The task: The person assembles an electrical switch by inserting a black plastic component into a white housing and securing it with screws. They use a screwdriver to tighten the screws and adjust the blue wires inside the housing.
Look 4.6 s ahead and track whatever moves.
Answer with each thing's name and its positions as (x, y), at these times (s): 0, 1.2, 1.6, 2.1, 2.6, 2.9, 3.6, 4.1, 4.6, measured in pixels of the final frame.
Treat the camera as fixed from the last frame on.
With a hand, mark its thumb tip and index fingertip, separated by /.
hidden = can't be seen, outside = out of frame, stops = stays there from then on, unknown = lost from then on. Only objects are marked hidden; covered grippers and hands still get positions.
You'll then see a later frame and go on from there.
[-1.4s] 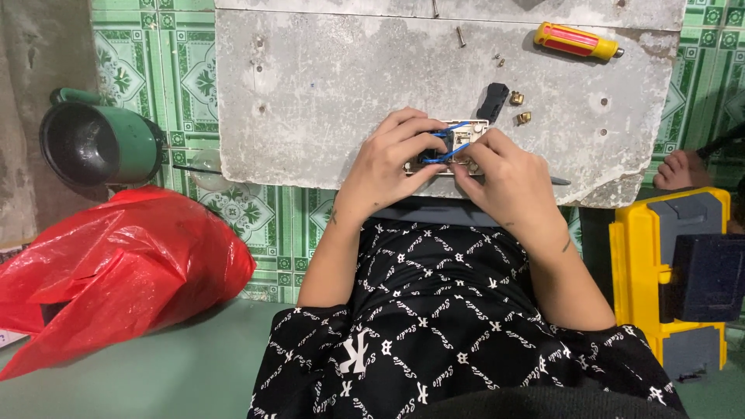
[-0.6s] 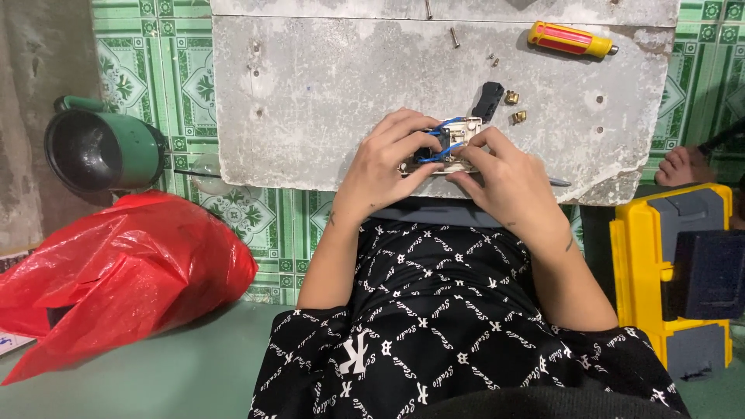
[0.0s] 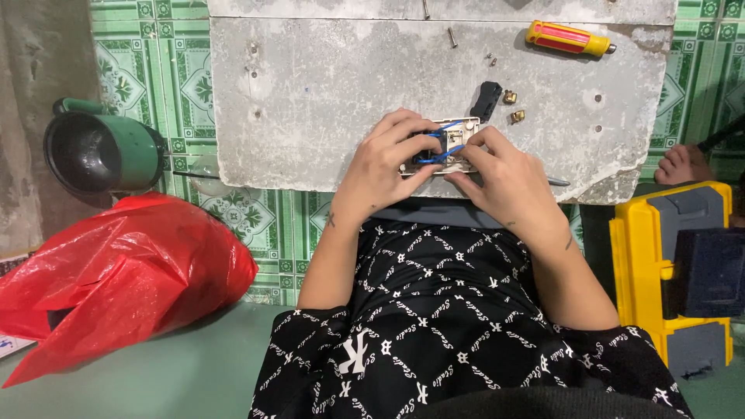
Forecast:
metal screwdriver shaft: (555, 182) (545, 173) (543, 170) (546, 170) (536, 167) (528, 169) (545, 170) (556, 177) (564, 182)
right hand: (457, 176)/(461, 159) (451, 163)/(456, 155) (446, 160)/(453, 154) (453, 166)/(456, 150) (450, 172)/(450, 158) (447, 168)/(448, 156) (458, 163)/(458, 157) (475, 164)/(457, 150) (465, 162)/(459, 159)

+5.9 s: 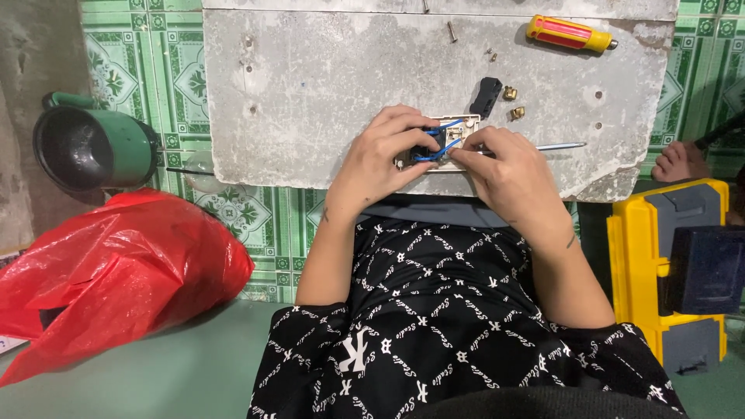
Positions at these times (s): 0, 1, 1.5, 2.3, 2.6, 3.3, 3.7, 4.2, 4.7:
metal screwdriver shaft: (541, 148) (559, 159) (608, 169) (550, 102) (585, 110) (587, 116) stops
right hand: (461, 153)/(455, 156) (468, 155)/(462, 149) (516, 123)/(505, 111) (547, 108)/(541, 81) (547, 96)/(542, 65) (497, 94)/(504, 78) (502, 93)/(503, 89) (470, 137)/(466, 139) (457, 135)/(457, 140)

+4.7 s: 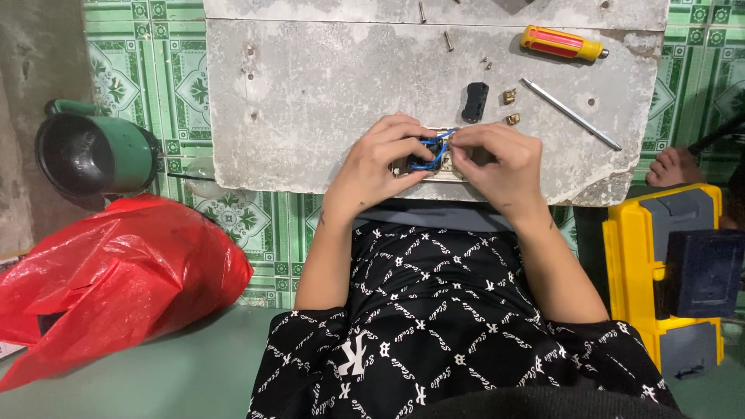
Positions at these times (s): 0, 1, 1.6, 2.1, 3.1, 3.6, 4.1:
metal screwdriver shaft: (570, 114) (570, 114) (558, 116) (573, 100) (462, 125) (468, 126) (477, 127)
right hand: (454, 140)/(454, 145) (454, 144)/(447, 145) (554, 124)/(553, 105) (582, 114)/(584, 92) (462, 122)/(469, 117) (464, 121)/(471, 115) (462, 120)/(464, 115)

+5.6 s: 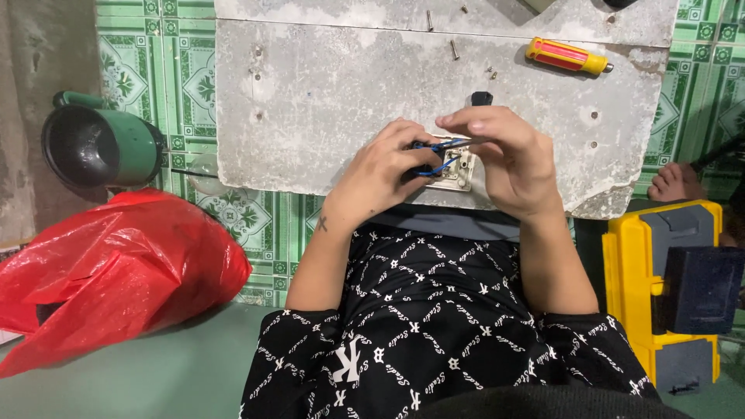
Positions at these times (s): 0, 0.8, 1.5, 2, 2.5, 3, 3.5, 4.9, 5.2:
metal screwdriver shaft: (460, 143) (458, 144) (460, 143) (471, 136) (472, 131) (468, 136) (463, 146) (467, 132) (472, 132)
left hand: (427, 180)/(432, 167) (425, 180)/(432, 166) (423, 180)/(431, 164) (426, 179)/(436, 163) (427, 181)/(434, 166) (425, 179)/(431, 165) (426, 181)/(432, 167) (422, 178)/(436, 134) (423, 178)/(436, 138)
right hand: (466, 133)/(468, 116) (470, 124)/(455, 105) (466, 134)/(461, 114) (459, 133)/(451, 123) (459, 124)/(473, 81) (454, 134)/(456, 134) (458, 126)/(453, 94) (472, 119)/(457, 111) (455, 128)/(467, 124)

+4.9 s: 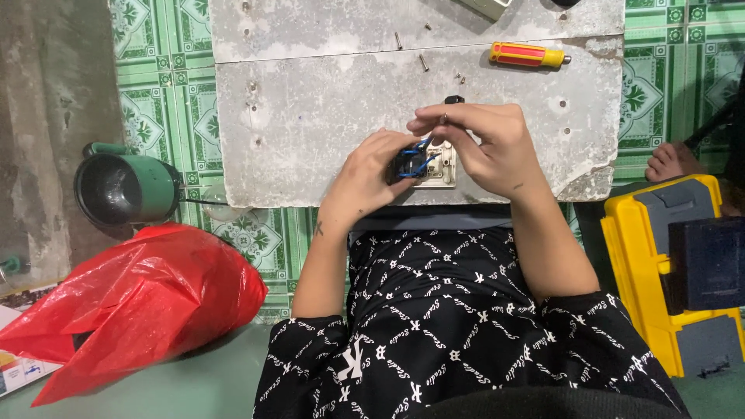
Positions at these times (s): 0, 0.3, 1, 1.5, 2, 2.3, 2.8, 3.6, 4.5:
white switch housing with blue wires: (419, 164) (419, 164) (419, 165) (420, 167) (420, 166) (418, 166) (418, 165) (415, 164) (372, 123)
metal screwdriver shaft: (433, 133) (440, 133) (437, 132) (437, 133) (441, 132) (442, 137) (445, 136) (540, 92) (517, 85)
black plastic component: (454, 100) (454, 100) (454, 100) (454, 100) (454, 100) (454, 100) (454, 100) (454, 100) (494, 133)
left hand: (412, 184)/(418, 141) (413, 183)/(418, 145) (413, 186)/(420, 147) (413, 188)/(419, 149) (412, 188)/(417, 150) (412, 188)/(418, 148) (411, 185)/(417, 146) (414, 195)/(418, 132) (458, 156)/(483, 111)
right hand: (436, 120)/(421, 115) (424, 131)/(434, 126) (425, 127)/(436, 124) (443, 122)/(423, 121) (425, 133)/(425, 120) (430, 135)/(434, 127) (442, 132)/(442, 128) (556, 105)/(572, 101) (487, 135)/(492, 128)

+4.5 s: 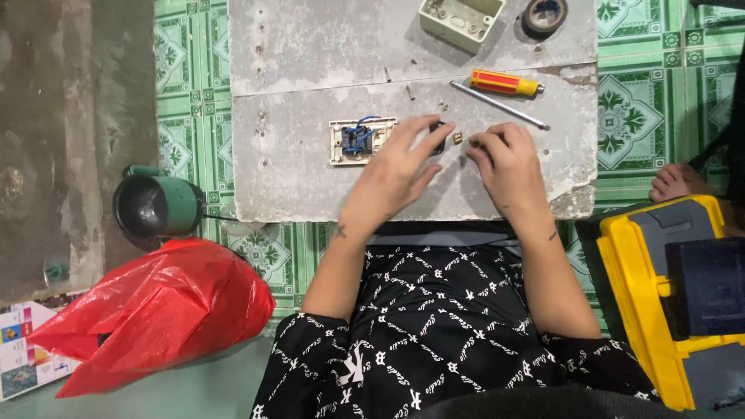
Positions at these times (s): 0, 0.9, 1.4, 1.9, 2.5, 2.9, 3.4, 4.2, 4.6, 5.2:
black plastic component: (438, 136) (439, 169) (433, 166) (438, 167) (431, 164) (432, 165) (433, 168) (433, 167) (435, 169) (426, 168)
brass terminal: (458, 137) (458, 137) (458, 137) (458, 137) (458, 137) (459, 134) (462, 142) (464, 150) (448, 161) (435, 162)
brass terminal: (470, 145) (476, 146) (468, 156) (452, 164) (447, 165) (446, 165) hidden hidden hidden hidden
left hand: (439, 166)/(454, 123) (459, 177)/(451, 139) (421, 147)/(441, 154) (434, 151)/(449, 155) (422, 148)/(440, 154) (423, 149)/(440, 153) (428, 153)/(436, 154) (433, 155)/(442, 157) (435, 158)/(442, 159) (424, 154)/(437, 155)
right hand: (469, 147)/(473, 141) (482, 146)/(478, 138) (475, 152)/(476, 151) (462, 164)/(463, 165) (465, 142)/(459, 117) (458, 139)/(458, 127) (459, 141)/(460, 134) (464, 149)/(465, 149) (448, 164)/(453, 161) (453, 163)/(453, 149)

